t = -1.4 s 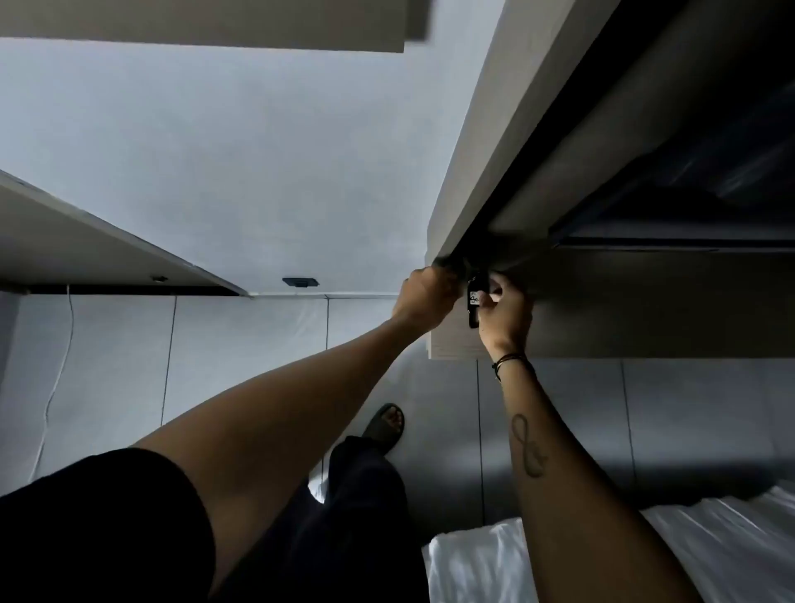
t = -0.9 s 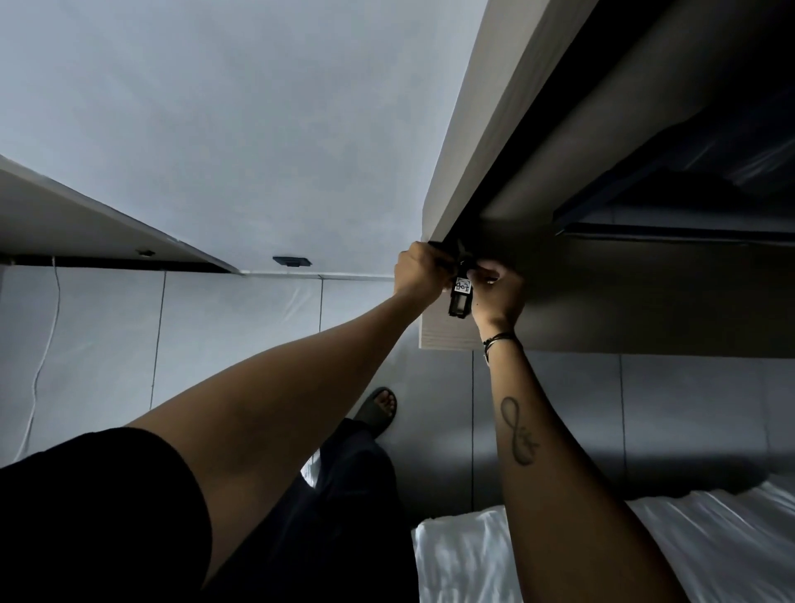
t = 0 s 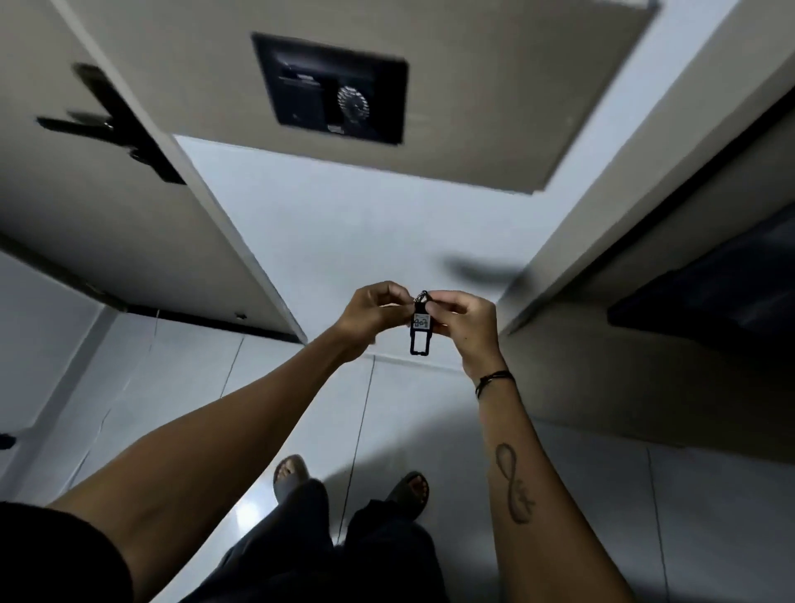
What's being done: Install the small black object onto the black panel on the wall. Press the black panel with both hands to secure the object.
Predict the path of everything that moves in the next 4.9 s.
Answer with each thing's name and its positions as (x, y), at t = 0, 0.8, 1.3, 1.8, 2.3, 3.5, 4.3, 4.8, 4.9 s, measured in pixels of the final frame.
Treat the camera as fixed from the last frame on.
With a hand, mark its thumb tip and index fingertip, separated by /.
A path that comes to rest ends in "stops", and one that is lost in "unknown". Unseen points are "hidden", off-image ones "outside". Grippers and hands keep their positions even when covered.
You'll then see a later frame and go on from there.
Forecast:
black key fob with QR sticker: (421, 324) (275, 65) outside (283, 3) (299, 56) (303, 67) (301, 72) stops
left hand: (408, 315)/(406, 312) (257, 52)/(259, 36) outside outside (289, 50)/(281, 28) (288, 54)/(282, 41) (280, 69)/(279, 42) (249, 69)/outside (252, 49)/outside
right hand: (430, 312)/(427, 303) (291, 39)/(296, 22) outside outside (317, 45)/(317, 26) (326, 54)/(331, 40) (331, 66)/(331, 63) (387, 44)/outside (383, 31)/outside

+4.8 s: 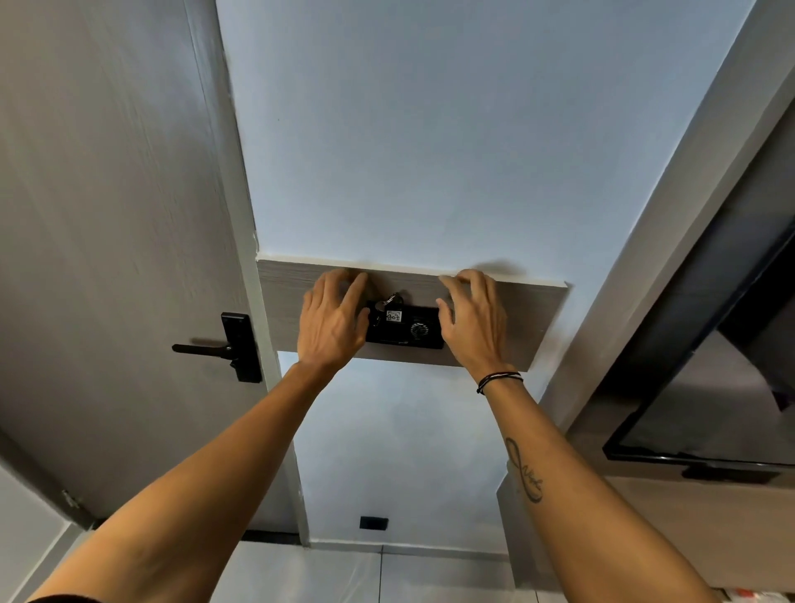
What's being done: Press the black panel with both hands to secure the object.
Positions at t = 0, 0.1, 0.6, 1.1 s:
left hand: (361, 314)/(356, 278) (368, 306)/(358, 263) (378, 300)/(356, 259) (376, 301)/(356, 259)
right hand: (445, 301)/(449, 282) (444, 297)/(455, 265) (432, 306)/(466, 266) (431, 307)/(467, 266)

